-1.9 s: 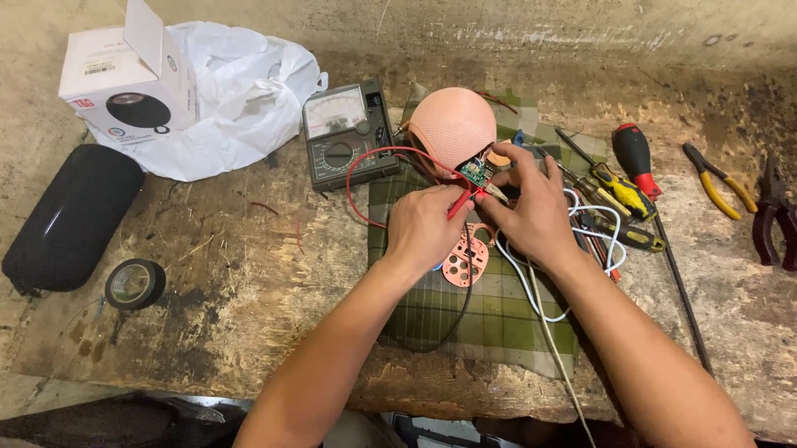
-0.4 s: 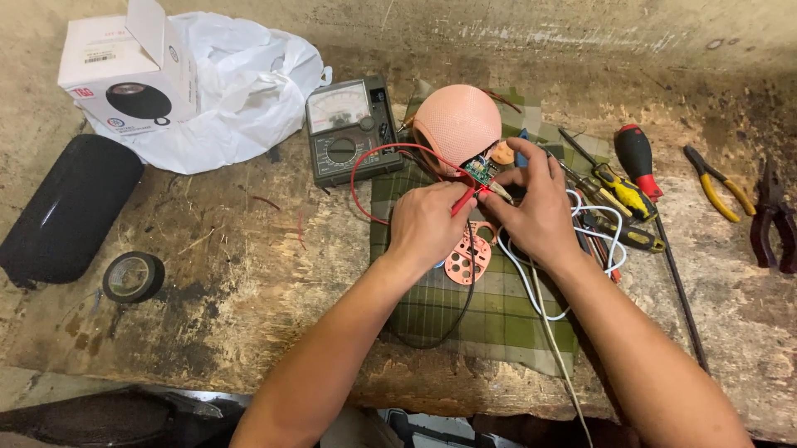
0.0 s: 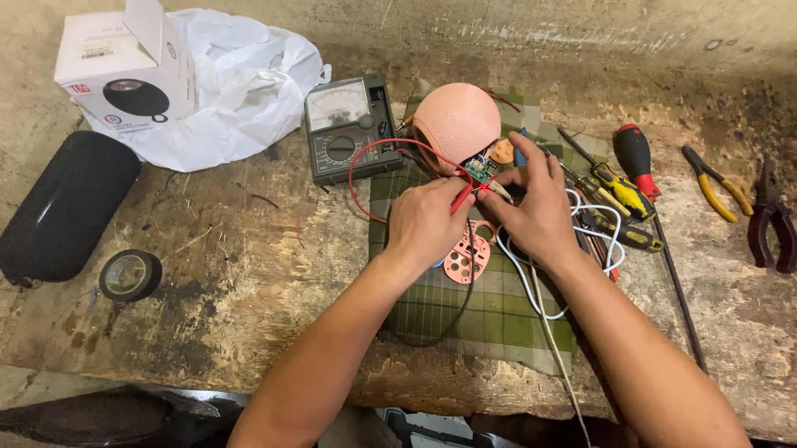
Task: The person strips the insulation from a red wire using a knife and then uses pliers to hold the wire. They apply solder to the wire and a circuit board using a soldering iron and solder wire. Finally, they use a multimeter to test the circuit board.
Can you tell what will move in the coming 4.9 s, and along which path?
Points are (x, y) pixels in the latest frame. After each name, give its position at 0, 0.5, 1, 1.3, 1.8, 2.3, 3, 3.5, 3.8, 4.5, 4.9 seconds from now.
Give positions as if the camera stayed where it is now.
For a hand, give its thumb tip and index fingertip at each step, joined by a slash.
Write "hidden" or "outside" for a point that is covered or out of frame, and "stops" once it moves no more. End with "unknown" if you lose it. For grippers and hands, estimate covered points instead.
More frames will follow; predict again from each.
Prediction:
red multimeter probe: (461, 198) (461, 197) (457, 187) (407, 219) stops
slim screwdriver with amber handle: (577, 180) (577, 180) (577, 180) (577, 180) (611, 191) (652, 145) (599, 227) (594, 217) (565, 221) (556, 223) (556, 225)
left hand: (469, 200)/(465, 201) (469, 202)/(466, 192) (467, 181)/(456, 183) (417, 181)/(380, 205) (485, 210)/(465, 195) (476, 196)/(468, 190) (478, 197)/(463, 194) (478, 198)/(463, 193) (478, 199)/(461, 201) (472, 202)/(468, 203) (475, 203)/(468, 203)
right hand: (482, 198)/(511, 135) (489, 202)/(500, 144) (511, 178)/(515, 156) (588, 156)/(592, 148) (593, 193)/(598, 187) (615, 144)/(607, 136) (556, 228)/(567, 211) (540, 224)/(551, 208) (534, 224)/(543, 211) (532, 224)/(532, 210) (534, 224)/(533, 213)

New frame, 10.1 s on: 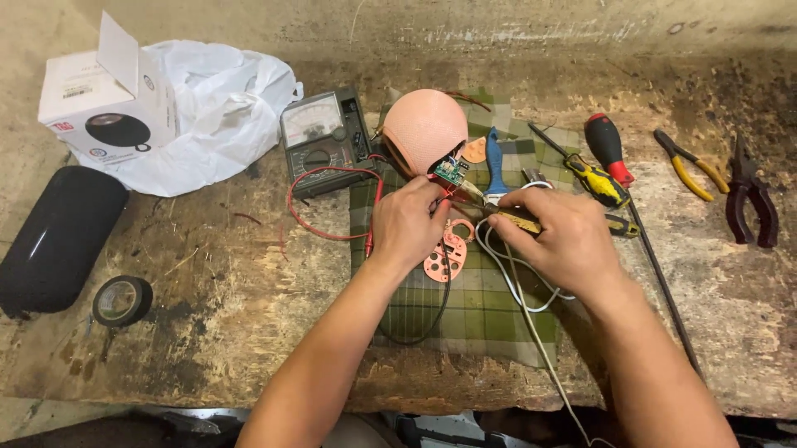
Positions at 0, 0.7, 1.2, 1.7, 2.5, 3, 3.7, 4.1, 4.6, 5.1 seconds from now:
slim screwdriver with amber handle: (496, 212) (496, 213) (497, 212) (495, 213) (493, 212) (492, 212) (494, 212) (495, 212) (492, 211) (565, 145)
right hand: (498, 218)/(499, 207) (498, 218)/(500, 206) (498, 216)/(500, 204) (497, 217)/(500, 206) (495, 217)/(498, 206) (495, 217)/(497, 206) (496, 216)/(499, 205) (496, 216)/(499, 205) (496, 216)/(498, 206) (565, 154)/(569, 134)

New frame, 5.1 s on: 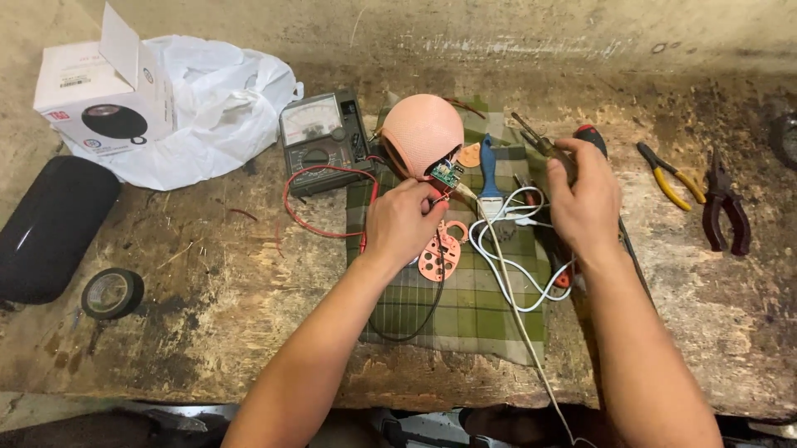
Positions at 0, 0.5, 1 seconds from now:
slim screwdriver with amber handle: (555, 153) (537, 165) (530, 166)
right hand: (555, 161)/(559, 143) (538, 179)/(538, 153) (537, 176)/(535, 151)

